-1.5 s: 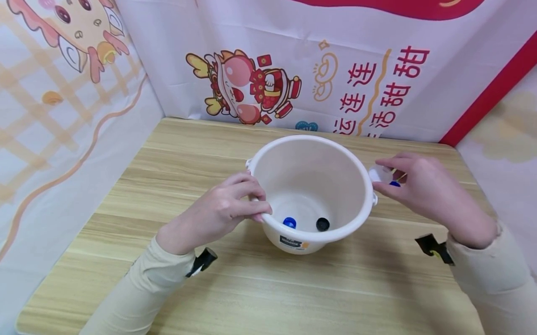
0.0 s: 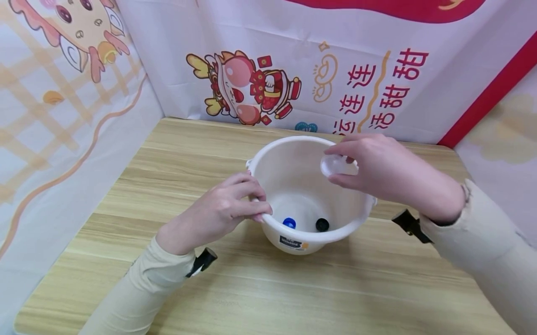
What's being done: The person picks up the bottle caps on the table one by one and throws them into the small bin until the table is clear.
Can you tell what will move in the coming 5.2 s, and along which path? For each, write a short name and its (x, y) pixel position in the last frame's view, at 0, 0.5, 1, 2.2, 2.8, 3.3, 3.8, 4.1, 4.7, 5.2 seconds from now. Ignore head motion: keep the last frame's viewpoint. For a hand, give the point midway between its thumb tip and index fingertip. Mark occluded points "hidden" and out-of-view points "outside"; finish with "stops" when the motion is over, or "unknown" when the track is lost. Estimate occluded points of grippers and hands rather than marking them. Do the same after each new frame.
white bottle cap: (333, 167) (322, 165) (319, 161) (281, 220) stops
white bottle cap: (380, 177) (380, 177) (380, 177) (380, 177) (380, 177) (380, 177) (381, 178) (381, 178) (396, 169) (408, 153)
right hand: (323, 169) (313, 168) (309, 167) (367, 134) (384, 162) (377, 173) (374, 177) (373, 177) (385, 167) (398, 152)

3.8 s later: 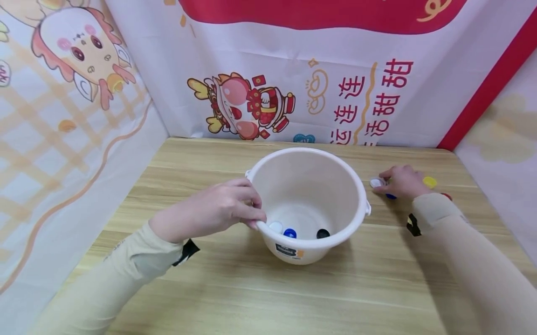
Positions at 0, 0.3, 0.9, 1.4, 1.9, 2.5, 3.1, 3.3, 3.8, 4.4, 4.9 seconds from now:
white bottle cap: (378, 183) (377, 183) (387, 173) (392, 157) (386, 142) (355, 144) (330, 150) (325, 150) (316, 152) (309, 152) (305, 226)
right hand: (370, 182) (370, 182) (378, 172) (385, 157) (379, 142) (347, 146) (323, 153) (319, 153) (308, 154) (301, 155) (309, 154)

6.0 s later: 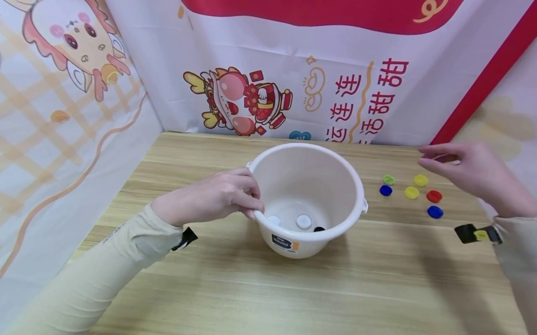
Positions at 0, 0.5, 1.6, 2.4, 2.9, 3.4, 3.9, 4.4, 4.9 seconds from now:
blue bottle cap: (435, 212) (435, 212) (434, 214) (436, 212) (428, 196) (424, 184) (419, 174) (413, 168) (406, 166)
right hand: (411, 158) (433, 185) (427, 215) (428, 214) (417, 196) (415, 185) (410, 177) (404, 170) (397, 170)

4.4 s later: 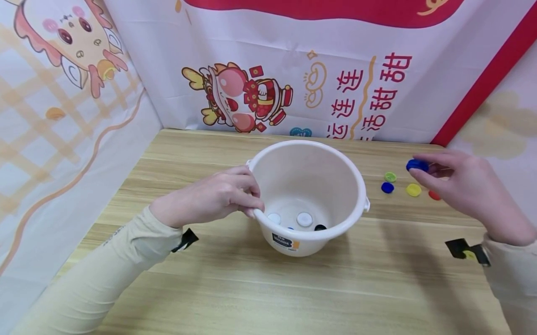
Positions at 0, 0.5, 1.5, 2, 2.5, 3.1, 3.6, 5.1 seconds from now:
blue bottle cap: (417, 167) (411, 165) (396, 158) (391, 157) (386, 156) (379, 157) (366, 156) (330, 160)
right hand: (408, 168) (400, 168) (386, 161) (382, 160) (376, 159) (370, 160) (357, 158) (320, 163)

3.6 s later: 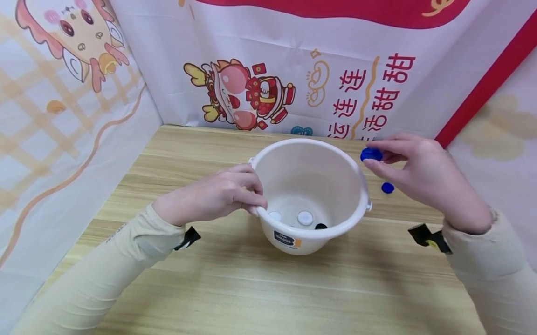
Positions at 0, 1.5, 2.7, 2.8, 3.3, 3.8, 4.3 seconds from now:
blue bottle cap: (371, 155) (335, 159) hidden hidden hidden hidden hidden
right hand: (361, 157) (325, 162) (315, 160) (323, 156) (378, 146) (396, 157) (395, 161)

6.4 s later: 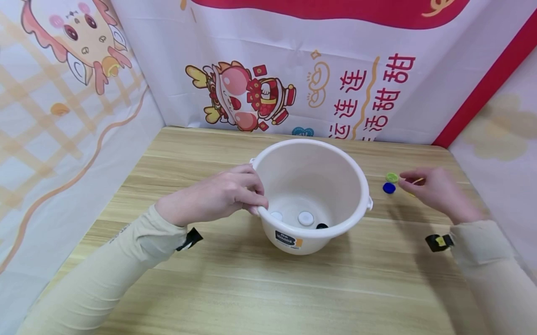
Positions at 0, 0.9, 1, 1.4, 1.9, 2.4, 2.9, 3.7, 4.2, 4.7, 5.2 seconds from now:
dark blue bottle cap: (388, 188) (388, 188) (388, 188) (387, 187) (387, 187) (389, 188) (391, 186) (379, 157) (363, 155) (346, 162) (326, 160)
right hand: (392, 179) (384, 187) (382, 187) (378, 187) (378, 188) (383, 186) (380, 186) (369, 157) (357, 155) (341, 163) (320, 162)

